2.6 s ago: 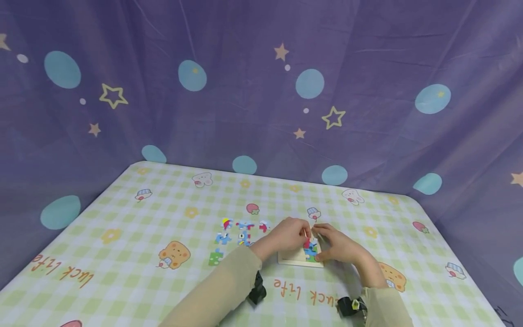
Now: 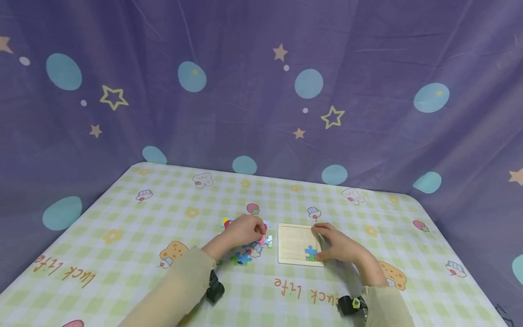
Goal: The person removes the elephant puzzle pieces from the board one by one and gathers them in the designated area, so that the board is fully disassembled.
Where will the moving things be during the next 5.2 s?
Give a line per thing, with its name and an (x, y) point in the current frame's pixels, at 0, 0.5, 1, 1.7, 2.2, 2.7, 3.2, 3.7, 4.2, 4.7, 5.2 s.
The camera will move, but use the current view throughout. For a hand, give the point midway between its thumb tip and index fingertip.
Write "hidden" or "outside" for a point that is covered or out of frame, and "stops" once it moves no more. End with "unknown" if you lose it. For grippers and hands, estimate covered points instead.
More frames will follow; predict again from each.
blue and green puzzle piece: (311, 253) (311, 253) (311, 253) (311, 253) (312, 254) (313, 253) (313, 253) (308, 251) (294, 248) (272, 241) (266, 253)
left hand: (257, 235) (265, 234) (290, 244) (302, 248) (303, 248) (305, 247) (305, 245) (302, 244) (288, 239) (267, 234) (260, 245)

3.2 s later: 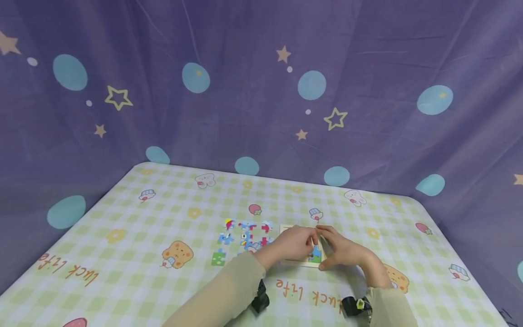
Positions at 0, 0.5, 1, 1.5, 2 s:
blue and green puzzle piece: (315, 254) (310, 252) (296, 249) (274, 242) (268, 253)
left hand: (307, 246) (304, 245) (290, 240) (269, 235) (261, 246)

